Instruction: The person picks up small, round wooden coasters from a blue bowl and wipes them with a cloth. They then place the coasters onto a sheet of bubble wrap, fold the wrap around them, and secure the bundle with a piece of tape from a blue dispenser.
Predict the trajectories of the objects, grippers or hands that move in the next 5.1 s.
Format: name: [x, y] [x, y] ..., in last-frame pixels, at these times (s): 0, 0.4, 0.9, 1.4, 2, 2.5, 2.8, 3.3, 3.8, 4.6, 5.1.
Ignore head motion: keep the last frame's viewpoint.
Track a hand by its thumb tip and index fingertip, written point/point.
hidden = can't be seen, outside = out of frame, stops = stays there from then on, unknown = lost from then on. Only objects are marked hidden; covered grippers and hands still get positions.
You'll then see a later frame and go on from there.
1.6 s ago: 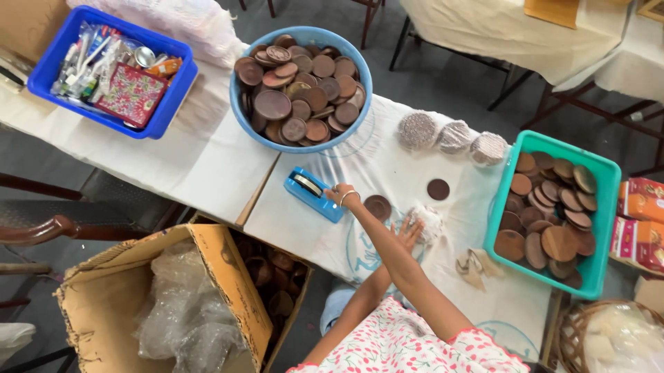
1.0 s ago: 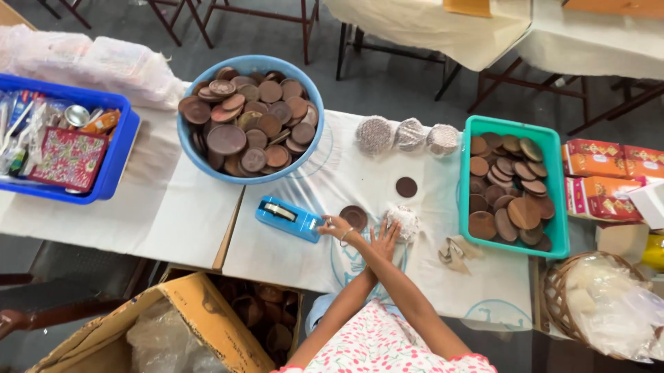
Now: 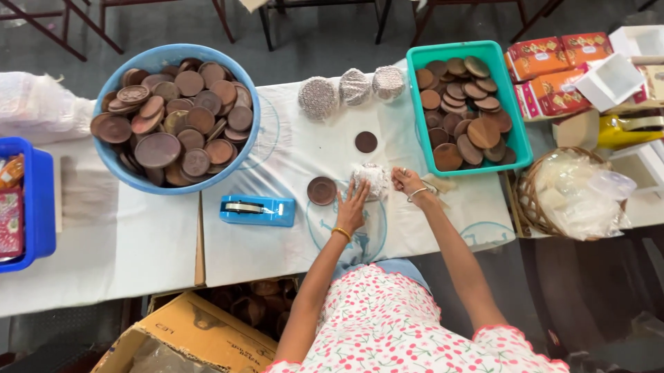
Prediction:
right hand: [393, 168]/[393, 177] [376, 178]/[379, 185] [367, 177]/[371, 184] [366, 183]/[380, 191] [368, 187]/[381, 200] [375, 195]/[386, 193] [377, 198]/[389, 189] [374, 161]/[375, 154] [267, 201]/[277, 199] [280, 206]/[291, 208] [285, 207]/[294, 204]

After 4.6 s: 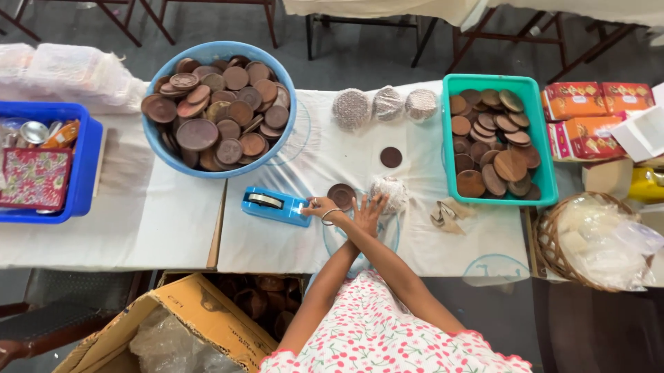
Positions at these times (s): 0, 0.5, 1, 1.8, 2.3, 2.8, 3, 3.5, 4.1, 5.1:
right hand: [300, 210]/[310, 214] [304, 212]/[313, 210] [381, 174]/[377, 175] [395, 192]/[396, 198] [389, 199]/[402, 203] [391, 202]/[400, 207] [392, 202]/[401, 205] [391, 204]/[399, 208] [394, 203]/[396, 202] [400, 201]/[402, 200]

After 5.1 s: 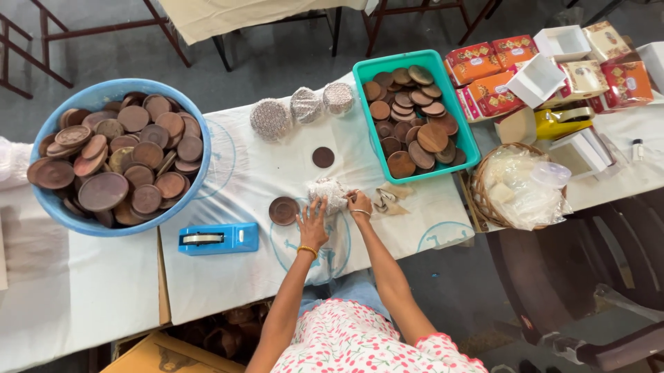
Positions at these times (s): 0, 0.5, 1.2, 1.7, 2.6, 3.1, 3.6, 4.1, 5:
left hand: [321, 231]/[325, 196] [322, 225]/[322, 196] [326, 229]/[324, 191] [323, 218]/[319, 191] [321, 218]/[324, 191] [322, 218]/[325, 191] [317, 217]/[322, 191] [322, 219]/[318, 197] [307, 195]/[314, 188]
right hand: [347, 193]/[349, 193] [226, 220]/[234, 204] [230, 224]/[234, 222] [239, 213]/[244, 211] [259, 220]/[265, 219] [262, 216]/[266, 212] [268, 212]/[271, 209] [280, 186]/[284, 185] [312, 198]/[314, 202]

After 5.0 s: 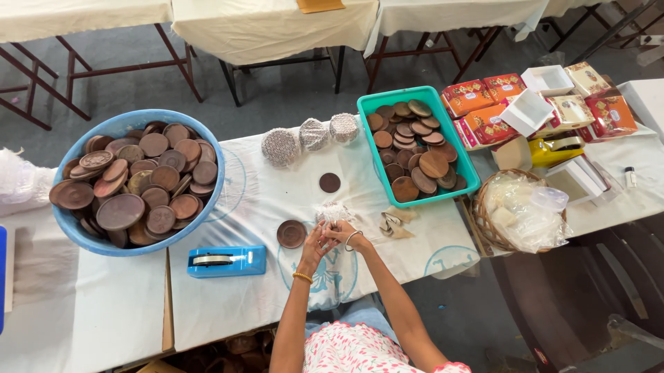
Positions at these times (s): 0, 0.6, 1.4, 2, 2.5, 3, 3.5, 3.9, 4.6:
left hand: [319, 226]/[324, 219] [317, 218]/[314, 212] [305, 208]/[299, 204] [307, 215]/[302, 212] [308, 218]/[303, 215] [309, 222]/[304, 219] stops
right hand: [323, 230]/[325, 233] [329, 219]/[332, 218] [327, 200]/[329, 194] [330, 215]/[316, 189] [335, 215]/[323, 213] [327, 214]/[326, 212] [328, 216]/[329, 216] [329, 216]/[328, 215] [329, 213]/[325, 209]

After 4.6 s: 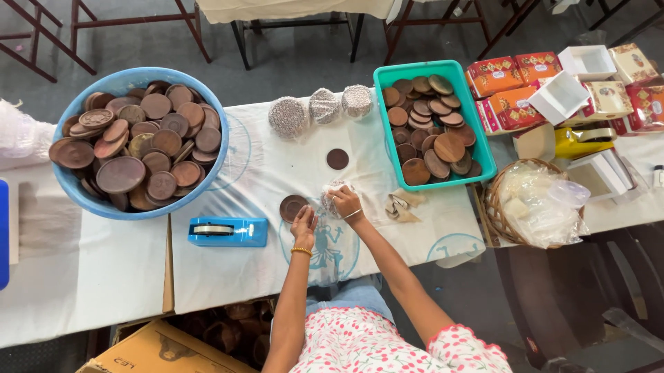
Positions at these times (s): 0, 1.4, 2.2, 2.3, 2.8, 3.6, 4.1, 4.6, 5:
bubble-wrapped coaster bundle: [335, 201] [331, 210] [327, 211] [327, 210] [327, 210] [328, 211] [330, 214] [332, 218] [332, 219]
left hand: [309, 208]/[304, 205] [320, 210]/[315, 208] [319, 205]/[311, 202] [321, 204]/[313, 203] [322, 204]/[310, 205] [321, 205]/[310, 209] [324, 206]/[310, 212] stops
right hand: [331, 199]/[327, 195] [328, 202]/[333, 202] [327, 204]/[335, 203] [326, 204]/[334, 203] [323, 211]/[330, 200] [323, 200]/[335, 193] [327, 200]/[339, 190] [326, 207]/[345, 191] [327, 209]/[346, 192]

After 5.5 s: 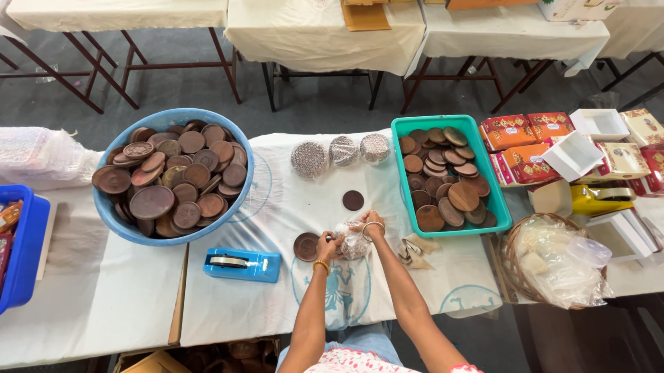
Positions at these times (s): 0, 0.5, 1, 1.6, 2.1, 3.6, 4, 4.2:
bubble-wrapped coaster bundle: [352, 240] [355, 245] [355, 245] [355, 238] [358, 224] [274, 191] [264, 174] [266, 174]
left hand: [345, 236]/[335, 238] [346, 241]/[340, 241] [346, 240]/[339, 240] [340, 236]/[337, 230] [338, 226]/[338, 224] [261, 185]/[266, 191] [255, 171]/[254, 181] [256, 169]/[252, 181]
right hand: [349, 229]/[365, 220] [357, 230]/[368, 222] [358, 230]/[369, 223] [357, 231]/[372, 228] [350, 240]/[370, 223] [332, 286]/[370, 254] [332, 292]/[372, 260] [332, 292]/[371, 257]

